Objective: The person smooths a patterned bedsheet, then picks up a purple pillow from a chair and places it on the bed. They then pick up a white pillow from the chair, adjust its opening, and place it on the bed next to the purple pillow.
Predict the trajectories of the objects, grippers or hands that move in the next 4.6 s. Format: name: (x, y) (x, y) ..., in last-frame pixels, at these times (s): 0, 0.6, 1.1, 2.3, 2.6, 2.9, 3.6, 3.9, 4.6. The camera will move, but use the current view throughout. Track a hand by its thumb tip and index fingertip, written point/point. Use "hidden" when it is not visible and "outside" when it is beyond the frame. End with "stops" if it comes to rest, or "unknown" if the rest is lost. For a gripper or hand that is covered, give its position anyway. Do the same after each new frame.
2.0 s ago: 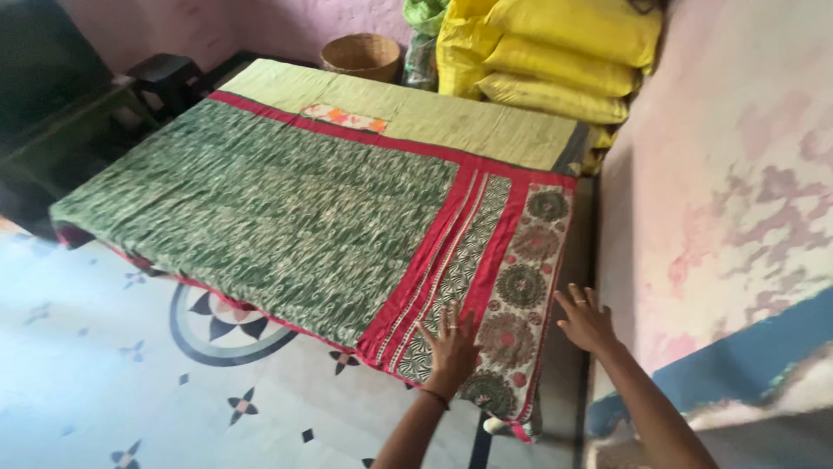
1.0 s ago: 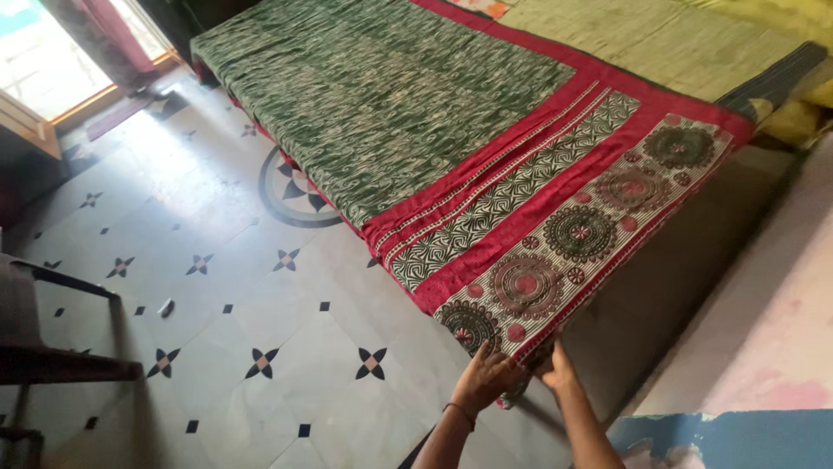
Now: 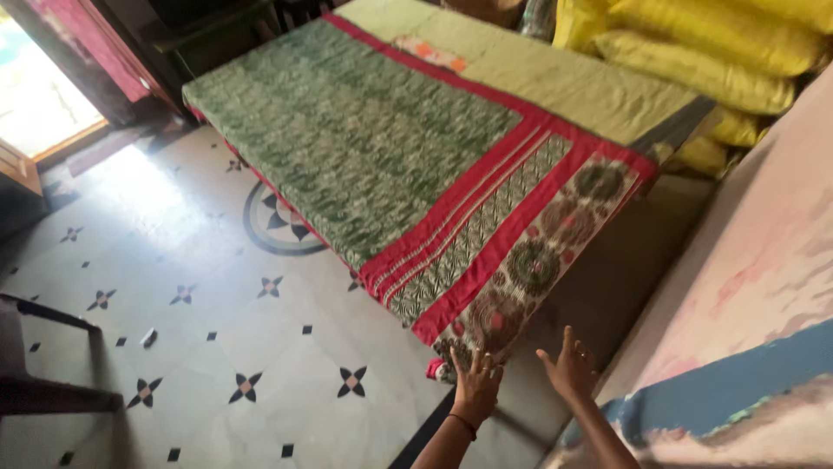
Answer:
green and red patterned bedsheet: (416, 150) (416, 150) (416, 150) (424, 144) (429, 144) (432, 146) (443, 136) (446, 135) (439, 140)
left hand: (495, 392)/(500, 365) (496, 271)/(521, 244) (525, 216)/(543, 195) (610, 213)/(616, 195) (607, 210)/(613, 194) (623, 195)/(619, 174) (650, 187)/(651, 157) (653, 184)/(660, 159) (649, 186)/(657, 171)
right hand: (534, 352)/(568, 323) (544, 255)/(573, 221) (597, 213)/(621, 186) (661, 190)/(656, 205) (675, 199)/(680, 209) (662, 202)/(657, 214) (708, 150)/(707, 150) (718, 137)/(718, 133) (622, 162)/(641, 146)

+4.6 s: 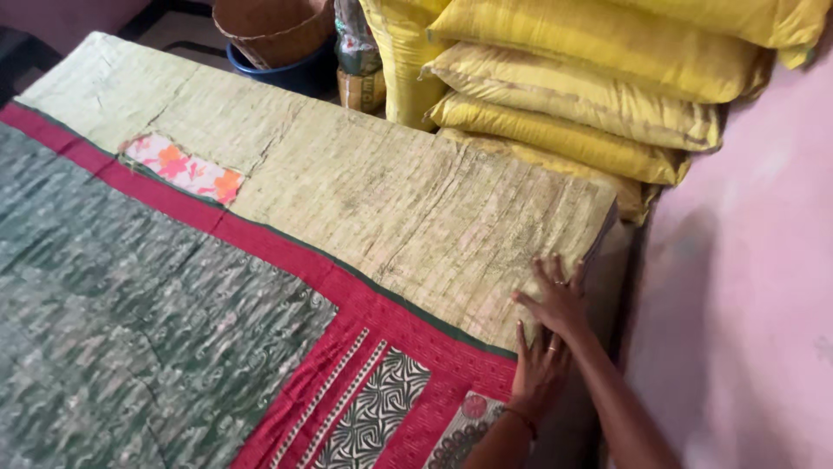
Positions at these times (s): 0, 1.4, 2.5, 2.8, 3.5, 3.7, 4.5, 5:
green and red patterned bedsheet: (234, 306) (169, 366) outside outside outside outside hidden hidden
left hand: (565, 354)/(571, 326) outside outside outside outside outside unknown
right hand: (516, 297)/(537, 258) outside outside outside outside outside unknown

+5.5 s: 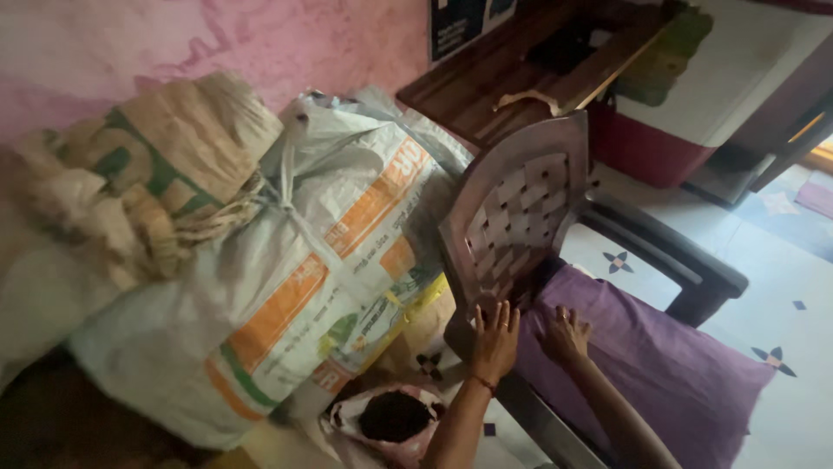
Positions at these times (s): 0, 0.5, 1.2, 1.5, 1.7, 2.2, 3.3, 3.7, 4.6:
purple pillow: (644, 371) (644, 371) (628, 344) (636, 341) (651, 353) (672, 274) hidden hidden hidden
left hand: (513, 333)/(515, 306) (514, 317)/(504, 288) (511, 314)/(507, 290) (528, 330)/(528, 307) (557, 350)/(554, 314) (610, 326)/(592, 320) outside unknown
right hand: (532, 332)/(541, 307) (519, 317)/(517, 302) (531, 310)/(537, 305) (565, 287)/(570, 292) (595, 283)/(602, 291) (647, 240)/(658, 257) outside outside unknown

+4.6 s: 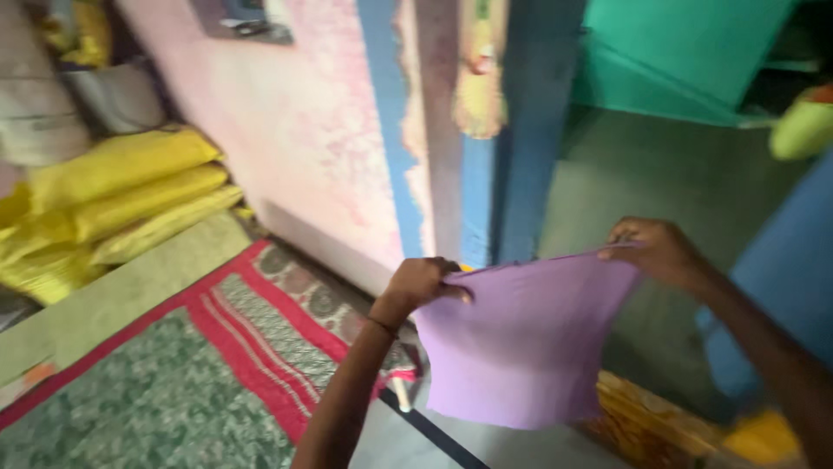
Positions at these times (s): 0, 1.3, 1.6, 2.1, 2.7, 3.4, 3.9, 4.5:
purple pillow: (521, 341) (367, 269) (352, 217) (334, 206) (284, 239) (280, 243) (285, 249) (279, 257)
left hand: (470, 302)/(457, 275) (305, 226)/(279, 201) (310, 293)/(282, 275) (278, 228)/(278, 235) (291, 185)/(267, 183) (247, 214)/(231, 211) (251, 224)/(239, 220) (241, 244)/(240, 235)
right hand: (589, 263)/(589, 259) (334, 224)/(338, 225) (322, 162)/(332, 166) (335, 134)/(350, 142) (293, 178)/(264, 160) (289, 191)/(269, 173) (286, 191)/(257, 189) (279, 203)/(261, 210)

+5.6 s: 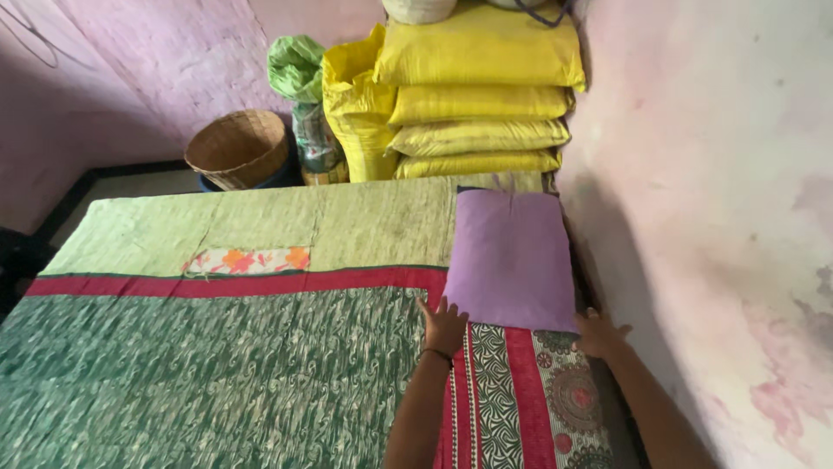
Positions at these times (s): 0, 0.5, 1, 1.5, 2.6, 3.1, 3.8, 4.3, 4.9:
purple pillow: (512, 258) (512, 258) (501, 253) (502, 257) (485, 252) (489, 261) (490, 253) (488, 252) (484, 248)
left hand: (460, 323)/(461, 317) (457, 344)/(455, 319) (450, 288)/(432, 276) (465, 266)/(445, 279) (452, 334)/(421, 309) (444, 313)/(424, 308) (448, 322)/(427, 311) (449, 319)/(429, 309) (441, 328)/(436, 317)
right hand: (573, 347)/(572, 314) (537, 333)/(534, 295) (517, 352)/(509, 305) (508, 349)/(509, 310) (528, 315)/(516, 283) (531, 298)/(543, 278) (529, 228)/(543, 227) (475, 337)/(470, 297) (473, 304)/(469, 280)

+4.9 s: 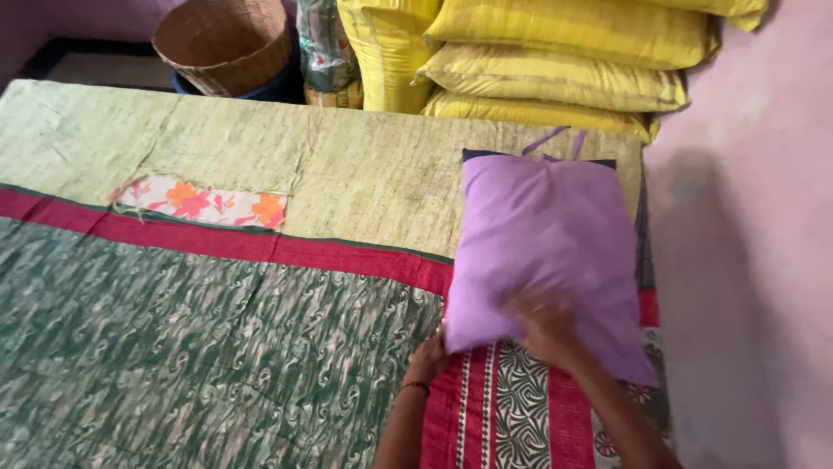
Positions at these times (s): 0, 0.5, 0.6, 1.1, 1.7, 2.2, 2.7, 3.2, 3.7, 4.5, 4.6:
purple pillow: (547, 263) (548, 263) (548, 262) (548, 293) (548, 293) (548, 293) (548, 293) (548, 293) (548, 293) hidden hidden
left hand: (453, 343)/(449, 324) (464, 349)/(450, 332) (463, 345)/(450, 331) (460, 416)/(449, 380) outside outside outside outside unknown
right hand: (512, 341)/(514, 307) (517, 330)/(538, 284) (516, 330)/(537, 286) (506, 454)/(525, 394) outside outside outside outside outside unknown

